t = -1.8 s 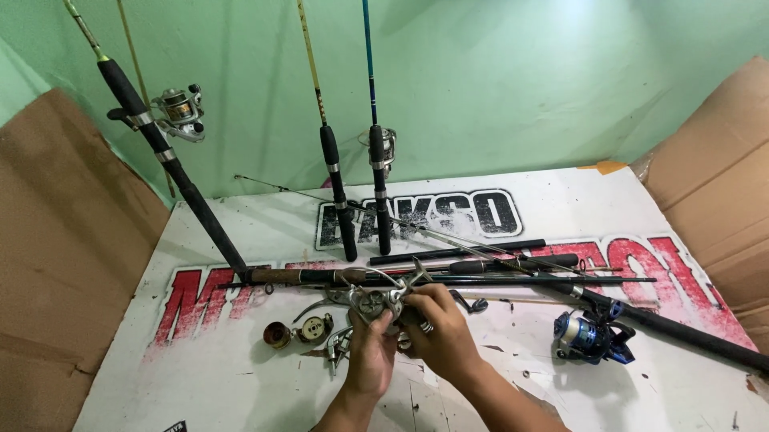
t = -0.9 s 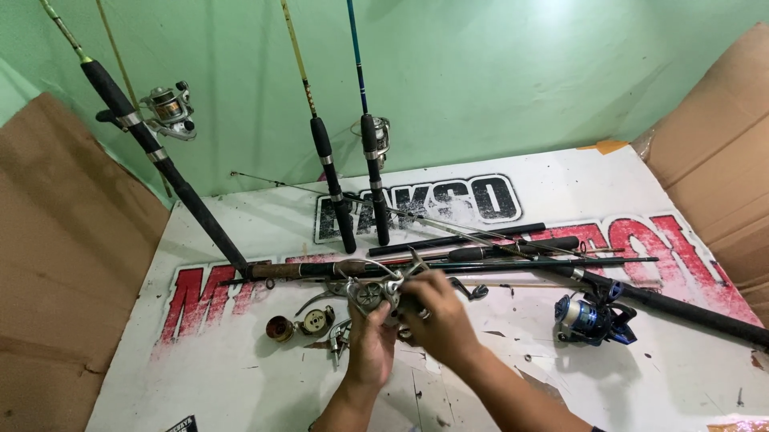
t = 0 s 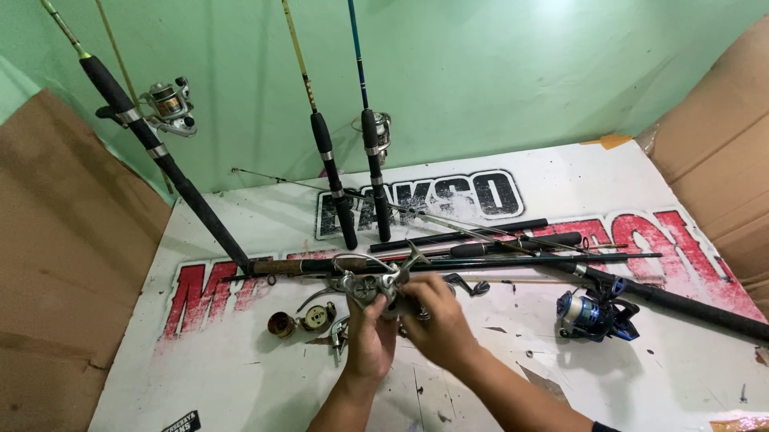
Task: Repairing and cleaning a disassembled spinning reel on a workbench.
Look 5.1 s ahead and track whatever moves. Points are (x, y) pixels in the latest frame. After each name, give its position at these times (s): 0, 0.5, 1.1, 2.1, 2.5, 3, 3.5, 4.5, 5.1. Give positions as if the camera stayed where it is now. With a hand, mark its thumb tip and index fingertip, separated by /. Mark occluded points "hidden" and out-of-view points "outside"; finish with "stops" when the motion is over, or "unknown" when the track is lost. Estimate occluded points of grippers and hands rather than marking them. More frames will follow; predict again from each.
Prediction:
silver spinning reel body: (375, 288) (373, 288) (374, 289) (372, 287) (383, 288) (397, 280) (387, 282) (388, 291) (385, 292)
small gray cleaning rag: (405, 305) (404, 302) (405, 305) (390, 324) (417, 307) (425, 303) (410, 311) stops
left hand: (385, 301)/(380, 281) (376, 300)/(388, 296) (378, 303)/(393, 298) (371, 299)/(368, 276) (379, 303)/(369, 263) (386, 291)/(353, 254) (389, 299)/(376, 257) (373, 297)/(384, 264) (361, 299)/(376, 262)
right hand: (404, 303)/(402, 290) (405, 310)/(403, 293) (406, 309)/(404, 298) (388, 333)/(388, 317) (402, 312)/(404, 287) (409, 305)/(413, 286) (396, 322)/(389, 294) (403, 317)/(405, 302) (408, 311)/(409, 295)

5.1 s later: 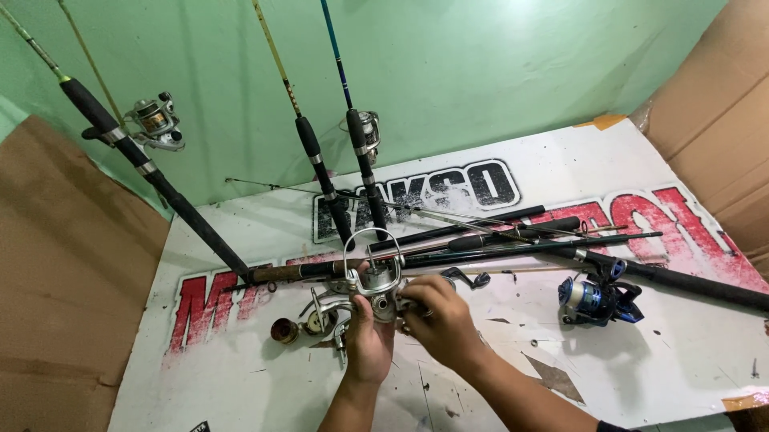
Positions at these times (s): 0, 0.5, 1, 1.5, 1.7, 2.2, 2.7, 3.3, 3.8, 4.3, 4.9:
small gray cleaning rag: (406, 308) (404, 308) (401, 310) (406, 302) (402, 306) (391, 313) (389, 312) (385, 313) (383, 308) (383, 313) (385, 318)
left hand: (355, 298)/(369, 260) (359, 296)/(379, 263) (369, 295)/(376, 261) (368, 296)/(377, 262) (366, 295)/(377, 262) (354, 292)/(369, 259) (346, 298)/(380, 266) (340, 306)/(376, 271) (335, 304)/(369, 268) (336, 306)/(367, 269) (356, 297)/(366, 267)
right hand: (405, 307)/(404, 291) (404, 310)/(400, 295) (399, 309)/(400, 297) (408, 304)/(402, 287) (400, 311)/(399, 295) (405, 330)/(382, 303) (393, 328)/(387, 310) (391, 332)/(385, 316) stops

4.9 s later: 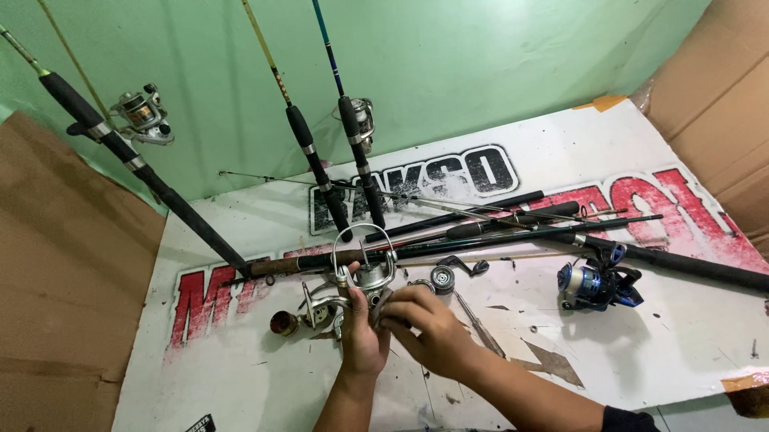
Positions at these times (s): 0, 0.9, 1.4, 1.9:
silver spinning reel body: (369, 286) (390, 285) (384, 284) (378, 301)
small gray cleaning rag: (380, 312) (391, 313) (404, 305) (415, 298)
left hand: (351, 292)/(361, 261) (362, 311)/(408, 289) (354, 315)/(395, 286) (352, 313)/(380, 294)
right hand: (386, 326)/(383, 314) (383, 311)/(384, 300) (373, 321)/(371, 310) (412, 302)/(413, 287)

